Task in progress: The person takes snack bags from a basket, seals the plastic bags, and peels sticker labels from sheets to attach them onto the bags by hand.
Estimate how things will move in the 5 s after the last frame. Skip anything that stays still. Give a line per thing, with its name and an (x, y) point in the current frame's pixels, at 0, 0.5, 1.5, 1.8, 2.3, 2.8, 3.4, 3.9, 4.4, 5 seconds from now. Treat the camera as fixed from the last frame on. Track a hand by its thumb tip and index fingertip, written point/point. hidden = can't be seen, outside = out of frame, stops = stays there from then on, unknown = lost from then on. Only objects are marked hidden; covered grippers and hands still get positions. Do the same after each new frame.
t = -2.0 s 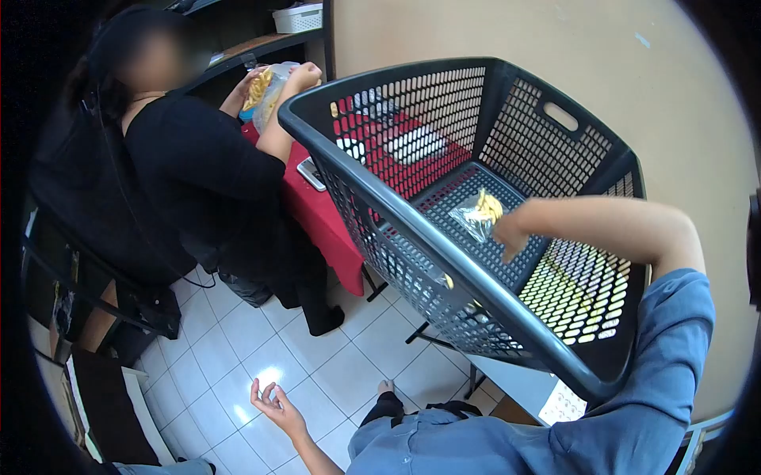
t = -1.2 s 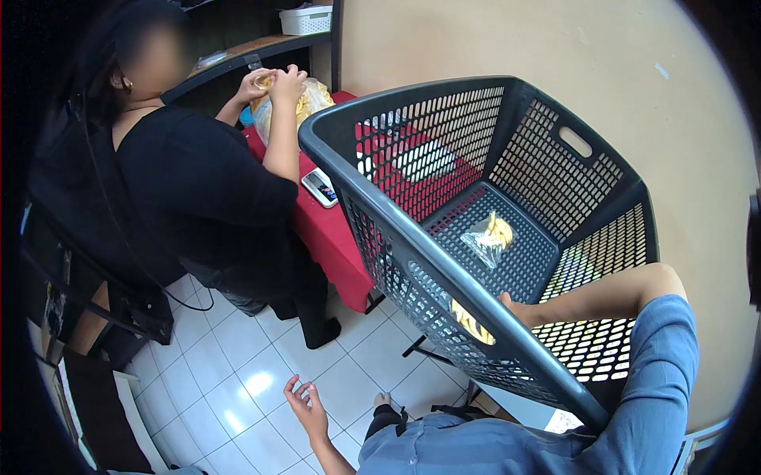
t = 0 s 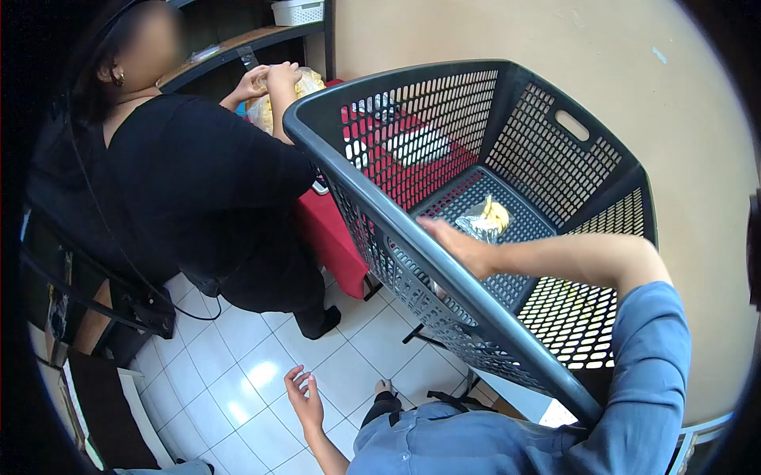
clear zip bag of yellow snack sticks: (579, 197) (663, 99) (667, 403) (675, 403) (684, 394) (686, 384) (685, 383) (685, 382) (685, 385) (683, 389)
left hand: (310, 378)/(300, 370) (388, 383)/(381, 374) (622, 395)/(626, 376) (629, 384)/(630, 374) (632, 378)/(638, 360) (633, 374)/(639, 352) (629, 371)/(635, 341) (631, 370)/(634, 342) (629, 370)/(632, 344) (626, 367)/(632, 336)

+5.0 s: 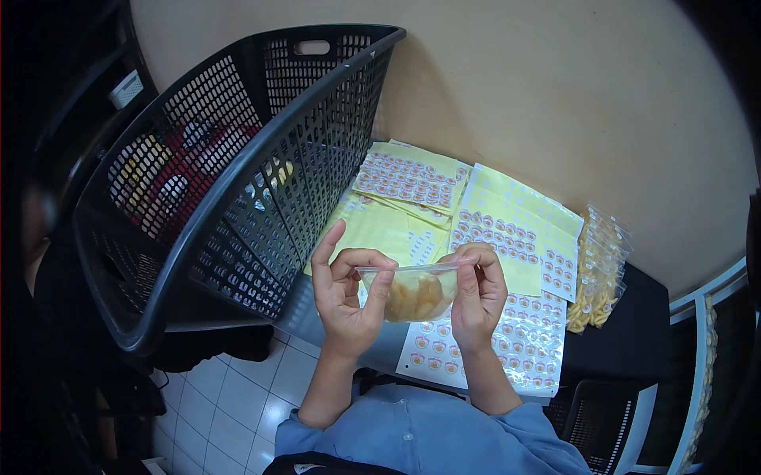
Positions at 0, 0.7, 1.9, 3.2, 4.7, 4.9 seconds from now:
clear zip bag of yellow snack sticks: (413, 293) (411, 294) (376, 302) (308, 341) (412, 291) (413, 291)
left hand: (387, 271)/(337, 220) (400, 278)/(348, 224) (367, 293)/(323, 238) (295, 308)/(324, 296) (415, 283)/(416, 260) (416, 283)/(415, 260)
right hand: (460, 267)/(459, 262) (425, 274)/(452, 250) (386, 289)/(400, 263) (336, 287)/(337, 274) (421, 266)/(433, 229) (420, 265)/(433, 230)

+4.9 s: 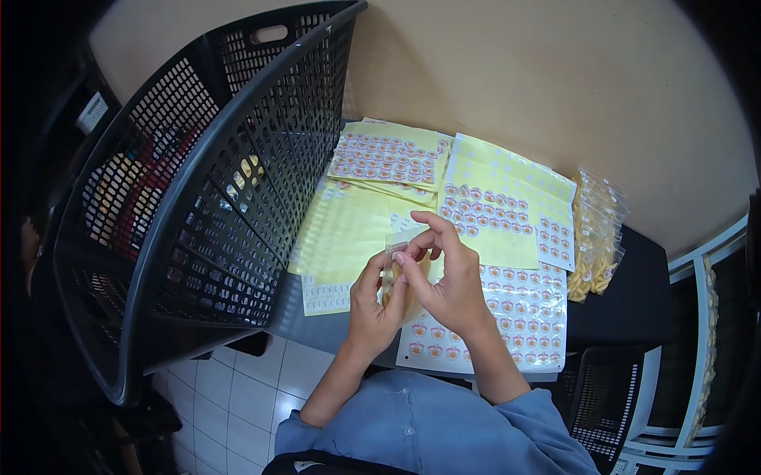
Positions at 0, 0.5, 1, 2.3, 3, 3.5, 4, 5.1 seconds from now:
clear zip bag of yellow snack sticks: (402, 285) (408, 268) (392, 275) (420, 237) stops
left hand: (404, 275)/(401, 250) (397, 277)/(397, 256) (352, 247)/(359, 251) (428, 210)/(431, 220) (427, 208)/(433, 220) (430, 215)/(431, 223) stops
right hand: (405, 258)/(416, 217) (404, 259)/(429, 216) (497, 233)/(505, 220) (471, 238)/(481, 217) (478, 229)/(477, 227) (479, 233)/(477, 229) (485, 234)/(481, 231) (489, 236)/(487, 234)

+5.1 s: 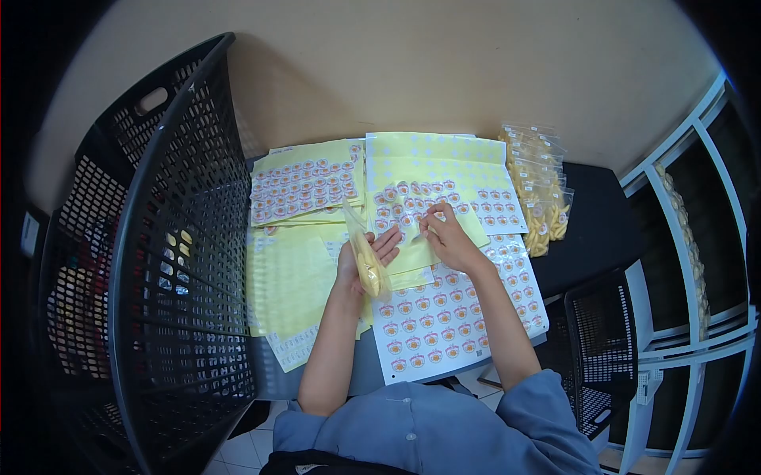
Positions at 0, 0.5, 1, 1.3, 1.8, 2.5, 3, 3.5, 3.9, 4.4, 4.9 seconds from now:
clear zip bag of yellow snack sticks: (365, 255) (365, 256) (371, 263) (399, 247) (395, 243) (394, 272) (397, 273) (402, 274) (409, 270) (430, 280) (461, 281)
round printed logo sticker: (420, 234) (420, 236) (426, 220) (448, 202) (470, 194) (408, 271) (409, 274) (414, 273) (420, 271) (435, 278) (472, 286)
small white rectangular label: hidden hidden hidden (375, 220) (362, 207) (366, 224) (371, 225) (377, 224) (375, 221) (388, 235) (428, 246)
left hand: (365, 232)/(372, 239) (366, 233)/(371, 240) (363, 233)/(374, 237) (357, 221)/(367, 224) (393, 262)/(381, 240) (401, 288)/(388, 262) (403, 292)/(393, 267) (410, 290)/(401, 269) (418, 288)/(404, 260) (426, 274)/(413, 259) (471, 276)/(443, 243)
right hand: (430, 232)/(427, 230) (431, 231)/(428, 229) (436, 218)/(436, 216) (448, 206)/(453, 193) (419, 255)/(465, 205) (421, 262)/(421, 255) (420, 266)/(421, 260) (427, 264)/(426, 257) (428, 268)/(431, 251) (443, 275)/(484, 214) (480, 280)/(512, 226)

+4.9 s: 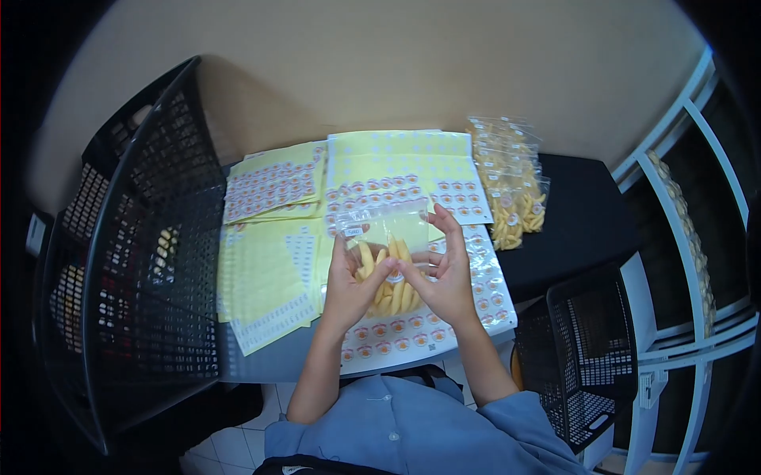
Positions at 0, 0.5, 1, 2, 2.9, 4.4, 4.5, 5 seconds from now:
clear zip bag of yellow snack sticks: (384, 264) (439, 246) (532, 222) stops
clear zip bag of yellow snack sticks: hidden hidden hidden (170, 333) (170, 333) (166, 350) (156, 343) hidden
round printed logo sticker: (394, 268) (437, 251) (527, 227) (542, 218) stops
small white rectangular label: (353, 230) (389, 222) (512, 189) (530, 195) stops
left hand: (393, 258)/(368, 227) (450, 257)/(415, 216) (359, 268)/(352, 251) (284, 325)/(264, 315) (287, 337)/(265, 335) (200, 431)/(191, 427) (204, 430)/(194, 426) (260, 418)/(259, 412)
right hand: (403, 262)/(440, 206) (454, 285)/(463, 247) (525, 255)/(531, 240) (542, 242)/(556, 231) (402, 194)/(399, 189) (181, 354)/(141, 344) (166, 350)/(128, 338) unknown

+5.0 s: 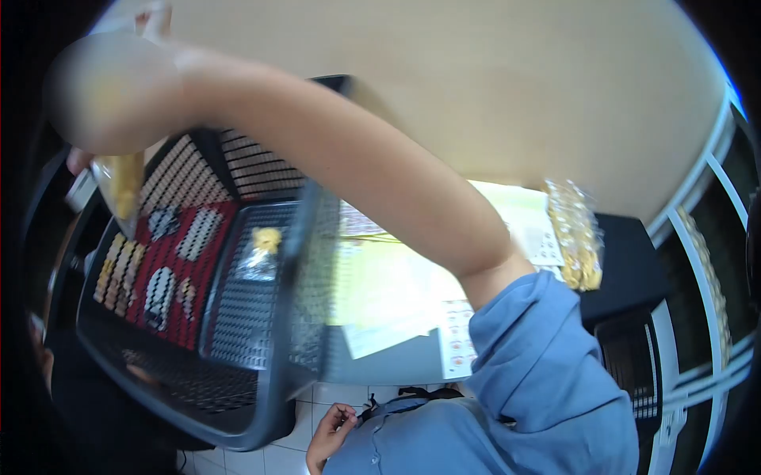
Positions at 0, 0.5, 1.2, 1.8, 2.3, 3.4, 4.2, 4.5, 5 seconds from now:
clear zip bag of yellow snack sticks: (119, 172) (525, 281) (536, 296) (522, 303) (520, 300) (522, 292) stops
left hand: (355, 420)/(353, 414) (514, 320)/(489, 286) (552, 312)/(542, 285) (527, 290)/(524, 286) (529, 280)/(523, 264) (530, 269)/(516, 252) (530, 273)/(508, 238) (523, 272)/(504, 248) (521, 273)/(506, 251)
right hand: (93, 180)/(169, 31) (534, 317)/(532, 227) (560, 280)/(555, 278) (541, 280)/(541, 274) (536, 278)/(535, 276) (532, 274)/(533, 271) (538, 270)/(538, 269) (541, 269)/(539, 270) (535, 273)/(536, 271)

